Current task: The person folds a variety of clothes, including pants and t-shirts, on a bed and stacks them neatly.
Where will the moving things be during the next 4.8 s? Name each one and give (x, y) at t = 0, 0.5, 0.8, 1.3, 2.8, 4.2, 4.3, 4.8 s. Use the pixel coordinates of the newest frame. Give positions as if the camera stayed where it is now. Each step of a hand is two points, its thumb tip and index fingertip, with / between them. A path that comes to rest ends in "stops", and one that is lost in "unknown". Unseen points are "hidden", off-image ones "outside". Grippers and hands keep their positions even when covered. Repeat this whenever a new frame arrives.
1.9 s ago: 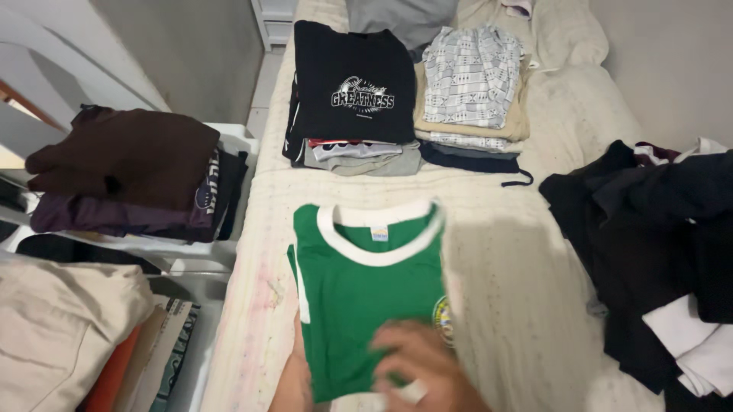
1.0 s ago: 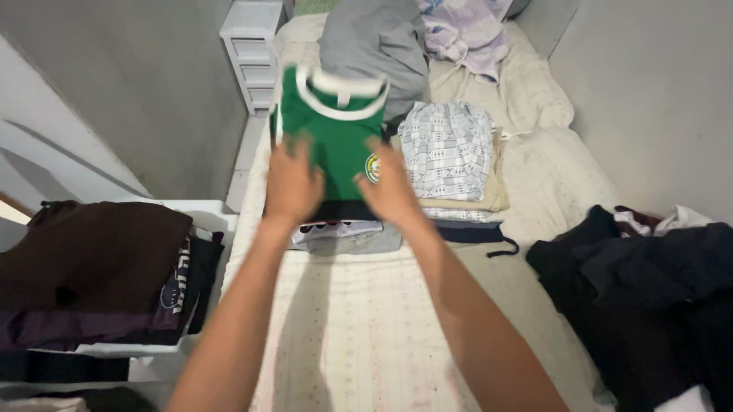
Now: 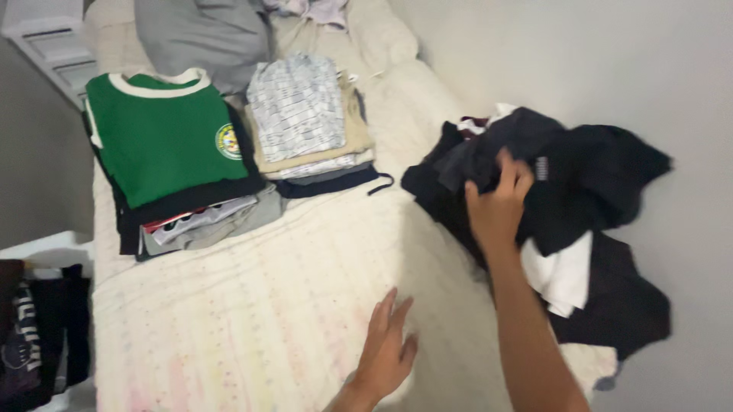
navy printed t-shirt: (498, 154) (381, 280) (332, 343) outside (322, 354) (321, 370) (318, 373) (290, 331)
black shorts with small logo: (590, 183) (590, 183) (590, 183) (590, 183) (590, 183) (590, 183) (590, 183) (455, 208)
left hand: (409, 340)/(406, 301) (291, 316)/(315, 307) (276, 375)/(272, 382) outside (183, 385)/(176, 354) (209, 322)/(207, 320) (191, 334)/(188, 334) (152, 307)/(121, 302)
right hand: (472, 189)/(503, 162) (334, 392)/(335, 376) (410, 341)/(410, 319) (361, 384)/(362, 334) outside (390, 257)/(391, 240) (394, 260)/(401, 246) (441, 207)/(446, 184)

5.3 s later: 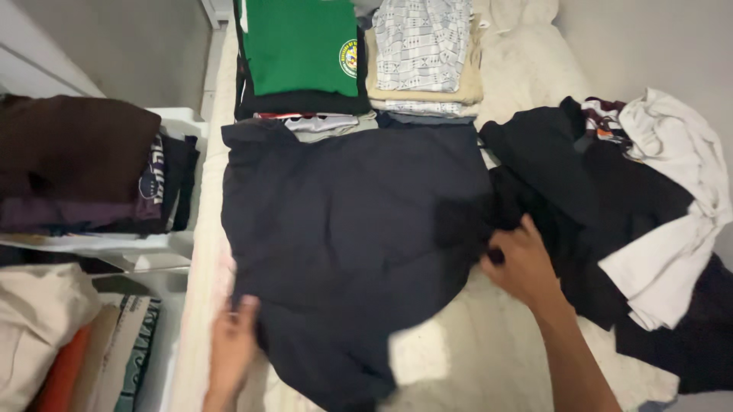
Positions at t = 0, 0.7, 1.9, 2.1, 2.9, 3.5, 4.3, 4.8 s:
navy printed t-shirt: (349, 246) (367, 276) (372, 269) (364, 265) (364, 267) (362, 296) (368, 294) (330, 301)
left hand: (255, 298)/(253, 302) (220, 363)/(183, 334) (241, 303)/(208, 272) (267, 313)/(260, 297) (246, 189)/(237, 184) (208, 314)/(199, 290) (303, 312)/(283, 274) (305, 313)/(285, 274)
right hand: (482, 259)/(491, 246) (566, 309)/(571, 301) (524, 277)/(535, 261) (437, 303)/(438, 291) (469, 191)/(466, 174) (490, 278)/(491, 254) (506, 270)/(524, 270) (384, 283)/(391, 251)

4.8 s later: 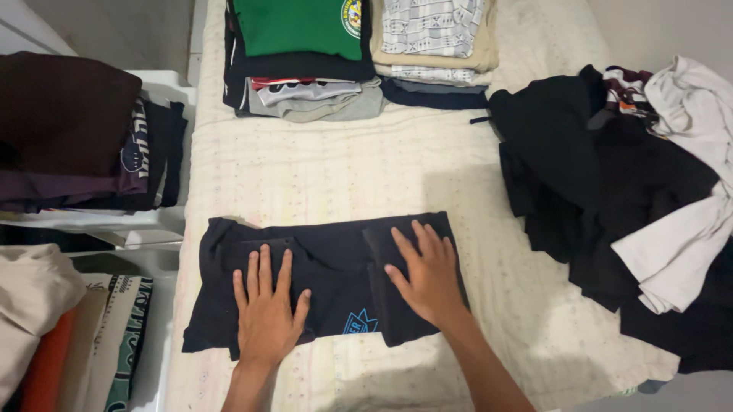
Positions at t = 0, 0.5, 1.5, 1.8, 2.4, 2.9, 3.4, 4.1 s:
navy printed t-shirt: (332, 280) (333, 280) (318, 277) (320, 288) (356, 208) outside (291, 8) (291, 8)
black shorts with small logo: (544, 149) (544, 149) (544, 149) (544, 149) (544, 149) (544, 149) (544, 149) (386, 312)
left hand: (306, 291)/(285, 251) (315, 287)/(299, 255) (278, 293)/(290, 283) (275, 260)/(302, 250) (308, 186)/(317, 180) (297, 45)/outside (307, 133)/(299, 79) (347, 300)/(350, 274)
right hand: (389, 263)/(397, 229) (429, 238)/(452, 220) (353, 277)/(352, 267) (330, 369)/(309, 339) (394, 173)/(393, 161) (303, 42)/outside (430, 87)/(449, 54) (431, 290)/(430, 261)

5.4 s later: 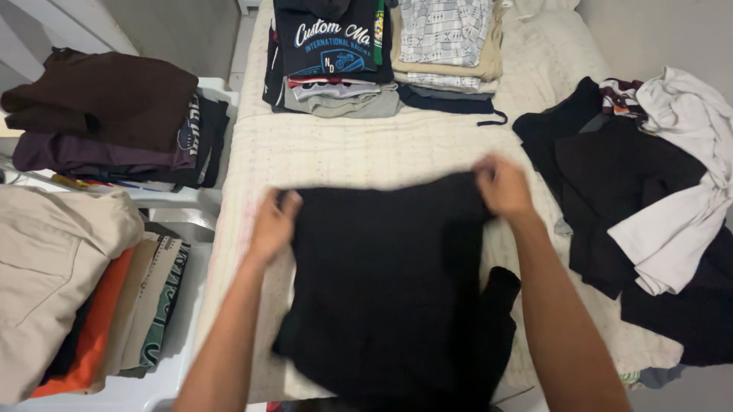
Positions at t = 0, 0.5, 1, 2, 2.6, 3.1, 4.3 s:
black shorts with small logo: (387, 292) (369, 252) (393, 272) (373, 244) (383, 244) (392, 259) (443, 29)
left hand: (296, 195)/(282, 187) (304, 337)/(295, 295) (326, 364)/(325, 350) (325, 311)/(307, 266) (280, 321)/(292, 293) (356, 205)/(357, 201) (443, 83)/(451, 39)
right hand: (481, 174)/(477, 168) (484, 298)/(514, 298) (622, 302)/(622, 284) (394, 172)/(409, 137) (345, 336)/(331, 314) (442, 247)/(451, 236) (448, 77)/(461, 37)

